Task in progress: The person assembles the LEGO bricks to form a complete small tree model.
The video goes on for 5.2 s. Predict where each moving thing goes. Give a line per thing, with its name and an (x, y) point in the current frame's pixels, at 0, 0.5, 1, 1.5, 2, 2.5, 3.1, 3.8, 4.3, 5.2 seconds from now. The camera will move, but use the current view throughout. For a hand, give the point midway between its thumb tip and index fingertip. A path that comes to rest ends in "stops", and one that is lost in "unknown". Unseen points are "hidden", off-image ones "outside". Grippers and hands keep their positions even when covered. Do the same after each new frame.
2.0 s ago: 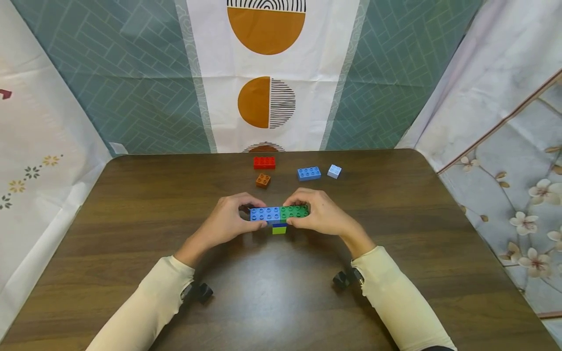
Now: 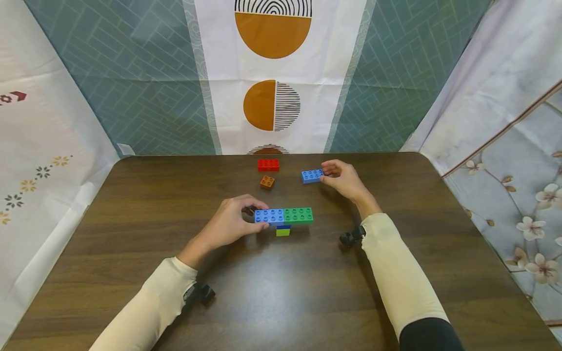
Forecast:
blue 2x4 LEGO brick: (313, 176) (312, 176) (309, 177) (308, 179) (306, 180) (295, 189) (282, 209) (278, 212) stops
right hand: (320, 172) (315, 172) (313, 175) (312, 179) (309, 181) (300, 190) (287, 211) (282, 214) stops

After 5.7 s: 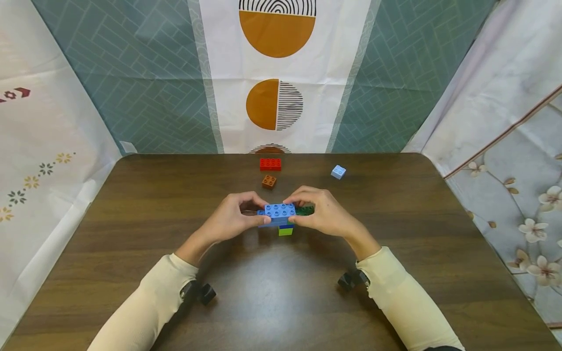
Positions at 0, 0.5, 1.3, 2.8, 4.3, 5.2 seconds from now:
right hand: (284, 213) (284, 213) (285, 213) (285, 214) (299, 197) (332, 164)

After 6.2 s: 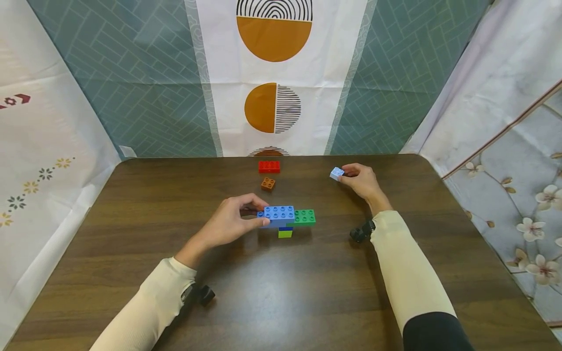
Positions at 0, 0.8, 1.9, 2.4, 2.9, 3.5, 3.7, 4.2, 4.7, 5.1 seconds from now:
pale blue 2x2 LEGO brick: (337, 174) (335, 173) (312, 194) (304, 212) stops
left hand: (266, 217) (266, 217) (265, 217) (266, 216) (267, 216) (267, 217) (267, 217) (267, 217) (265, 213) (255, 181)
right hand: (339, 173) (335, 173) (313, 196) (304, 212) (302, 213) stops

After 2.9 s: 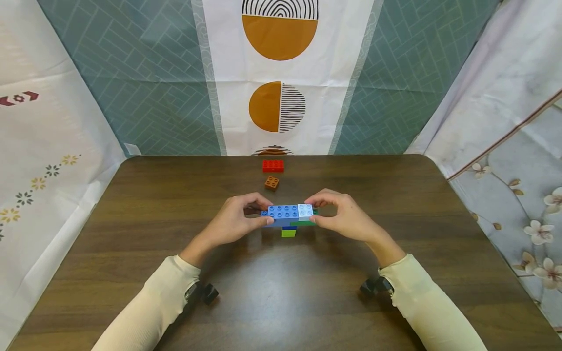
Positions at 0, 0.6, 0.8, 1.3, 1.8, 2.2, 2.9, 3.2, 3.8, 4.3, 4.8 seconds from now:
left hand: (270, 215) (270, 216) (270, 216) (270, 216) (268, 212) (258, 180) (262, 162) stops

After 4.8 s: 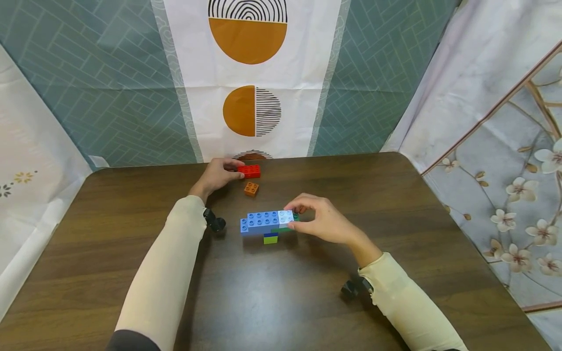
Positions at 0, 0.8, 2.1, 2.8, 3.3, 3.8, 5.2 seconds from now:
red 2x4 LEGO brick: (249, 172) (246, 170) (266, 211) (270, 214) stops
left hand: (240, 170) (237, 170) (257, 211) (262, 216) stops

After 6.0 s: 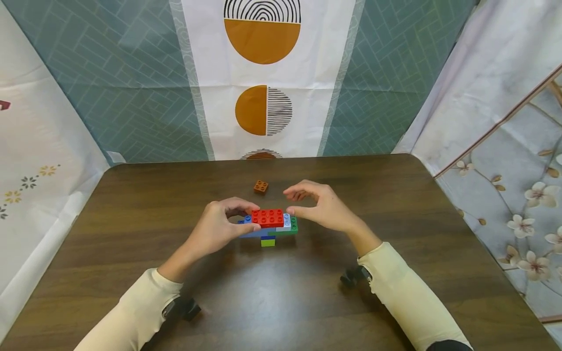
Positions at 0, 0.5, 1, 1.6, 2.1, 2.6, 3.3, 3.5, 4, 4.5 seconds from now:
blue and green LEGO tree assembly: (268, 234) (266, 237) (263, 241) (261, 245) (262, 244) (262, 245) (263, 241) (265, 237) (268, 223) (271, 216)
blue 2x4 LEGO brick: (261, 229) (258, 233) (255, 237) (253, 242) (253, 241) (253, 242) (255, 238) (257, 233) (261, 220) (264, 213)
pale blue 2x2 LEGO brick: (286, 222) (284, 225) (282, 229) (280, 233) (281, 233) (281, 233) (283, 229) (285, 225) (286, 210) (290, 205)
red 2x4 LEGO brick: (268, 218) (265, 221) (262, 226) (260, 230) (261, 230) (261, 230) (262, 226) (264, 221) (268, 208) (271, 202)
orange 2x2 LEGO brick: (261, 186) (261, 186) (261, 186) (260, 187) (260, 185) (260, 187) (266, 180) (267, 177) (273, 173) (277, 176)
left hand: (257, 219) (255, 223) (252, 227) (249, 231) (250, 232) (249, 231) (252, 227) (254, 223) (257, 209) (260, 202)
right hand: (284, 203) (275, 180) (270, 174) (260, 179) (256, 186) (259, 188) (265, 181) (267, 178) (273, 174) (277, 178)

